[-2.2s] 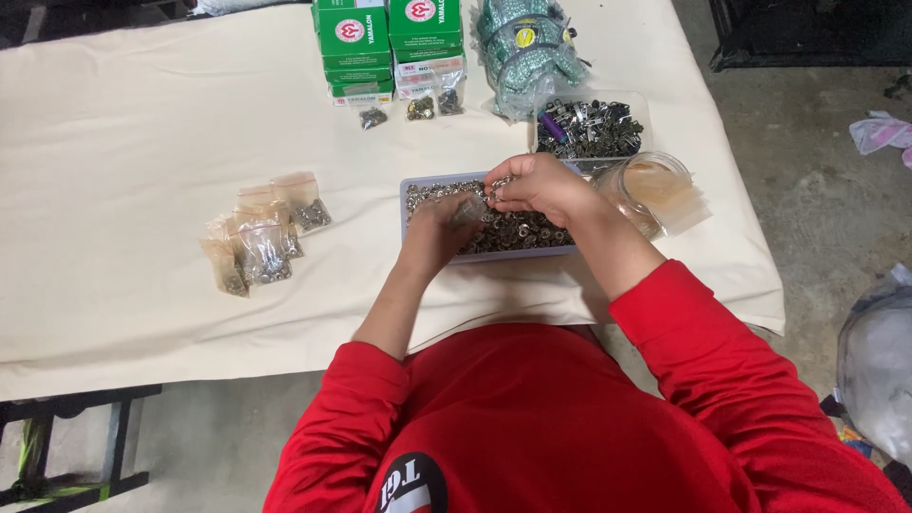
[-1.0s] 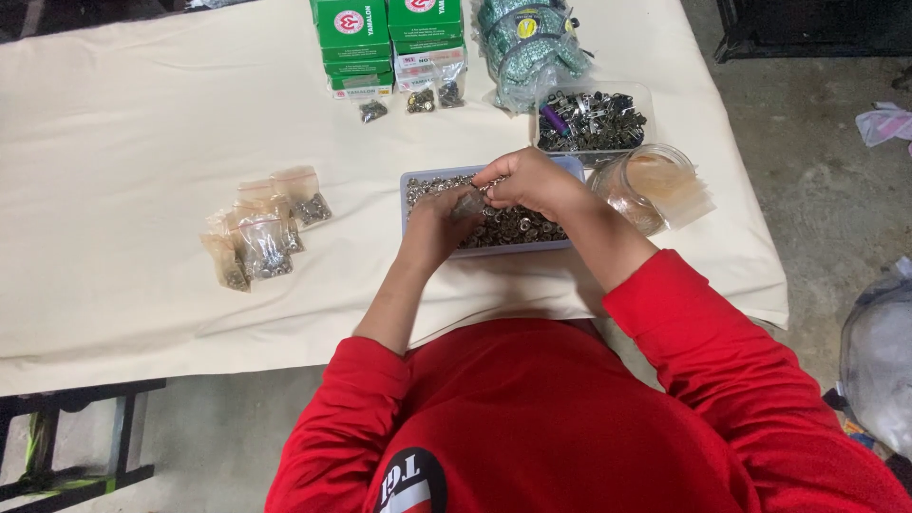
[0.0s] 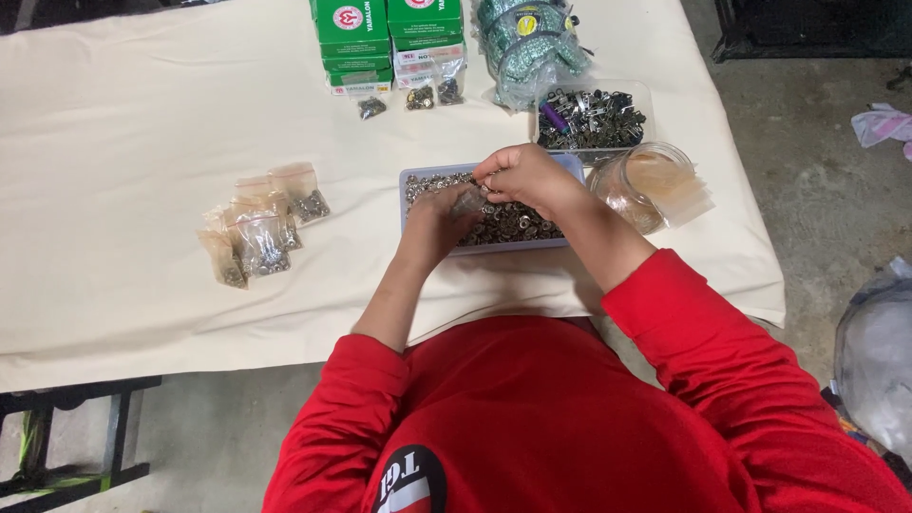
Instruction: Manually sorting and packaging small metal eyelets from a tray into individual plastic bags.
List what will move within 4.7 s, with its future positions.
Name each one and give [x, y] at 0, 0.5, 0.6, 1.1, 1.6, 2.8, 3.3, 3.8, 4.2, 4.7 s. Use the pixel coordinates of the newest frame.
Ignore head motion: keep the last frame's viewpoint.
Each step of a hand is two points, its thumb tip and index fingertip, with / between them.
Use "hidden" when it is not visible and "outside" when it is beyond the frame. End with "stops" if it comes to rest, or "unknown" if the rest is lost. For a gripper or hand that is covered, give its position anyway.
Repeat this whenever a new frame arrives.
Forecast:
handful of metal eyelets: [489, 180] [506, 181] [513, 181] [493, 178] [513, 180] [506, 177] [489, 177] [496, 174] [503, 184] [491, 182]
right hand: [489, 183]/[476, 173] [495, 170]/[483, 162] [506, 169]/[493, 160] [491, 191]/[477, 177] [518, 186]/[501, 164] [507, 182]/[492, 163] [491, 190]/[478, 174] [487, 180]/[478, 168] [495, 176]/[490, 164] [492, 191]/[475, 178]

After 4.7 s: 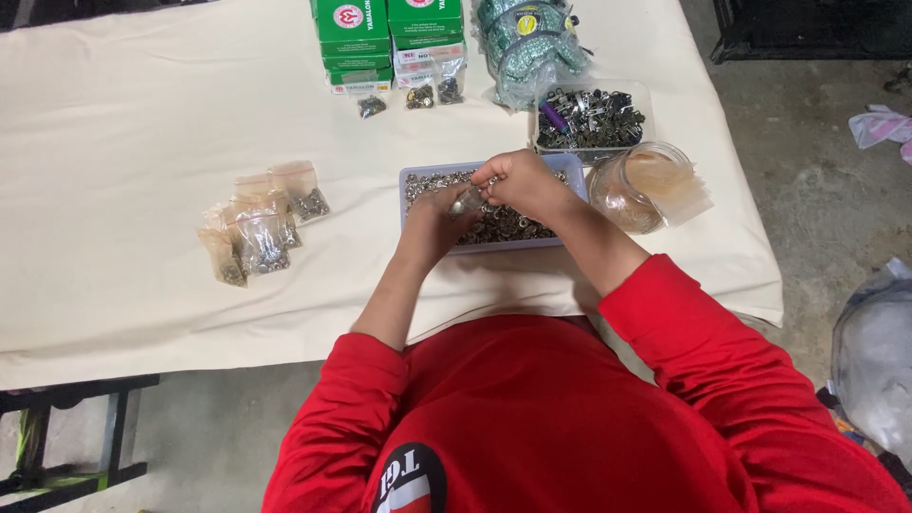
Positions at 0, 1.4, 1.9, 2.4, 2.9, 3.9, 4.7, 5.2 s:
handful of metal eyelets: hidden hidden hidden hidden hidden hidden [510, 206] [517, 188]
right hand: [491, 190]/[474, 177] [502, 180]/[488, 165] [503, 177]/[492, 159] [488, 180]/[469, 172] [482, 179]/[472, 166] [509, 167]/[499, 155] [512, 210]/[505, 199] [514, 181]/[506, 169]

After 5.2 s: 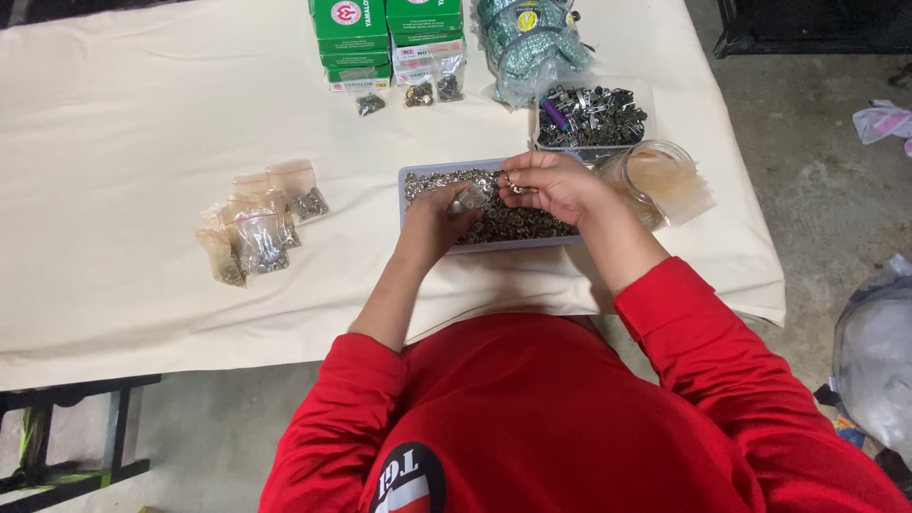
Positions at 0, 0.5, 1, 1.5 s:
handful of metal eyelets: [516, 187] [488, 173] [504, 182] [489, 174]
right hand: [513, 179]/[505, 167] [484, 181]/[474, 171] [502, 175]/[494, 160] [489, 176]/[482, 170]

